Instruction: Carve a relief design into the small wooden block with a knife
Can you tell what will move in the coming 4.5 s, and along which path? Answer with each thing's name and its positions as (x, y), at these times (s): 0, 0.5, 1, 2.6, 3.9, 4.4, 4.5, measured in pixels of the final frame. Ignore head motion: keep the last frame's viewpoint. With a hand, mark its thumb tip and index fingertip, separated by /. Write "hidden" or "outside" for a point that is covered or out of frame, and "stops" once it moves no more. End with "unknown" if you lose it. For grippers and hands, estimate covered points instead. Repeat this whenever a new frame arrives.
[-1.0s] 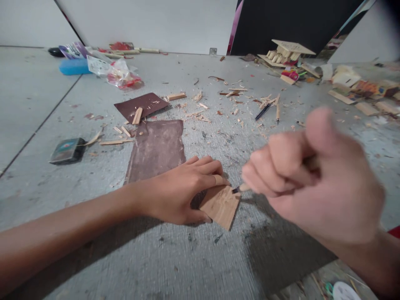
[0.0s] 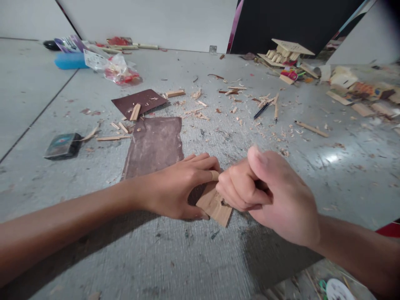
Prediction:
wooden-handled carving knife: (224, 203) hidden hidden (226, 210) hidden (234, 177) (236, 178)
left hand: (205, 211)/(216, 193) (207, 214)/(217, 196) (206, 210)/(225, 193) (207, 213)/(228, 188) (209, 218)/(228, 188) stops
right hand: (245, 148)/(272, 202) (223, 173)/(261, 214) (222, 230)/(271, 262) (242, 293)/(271, 294) unknown

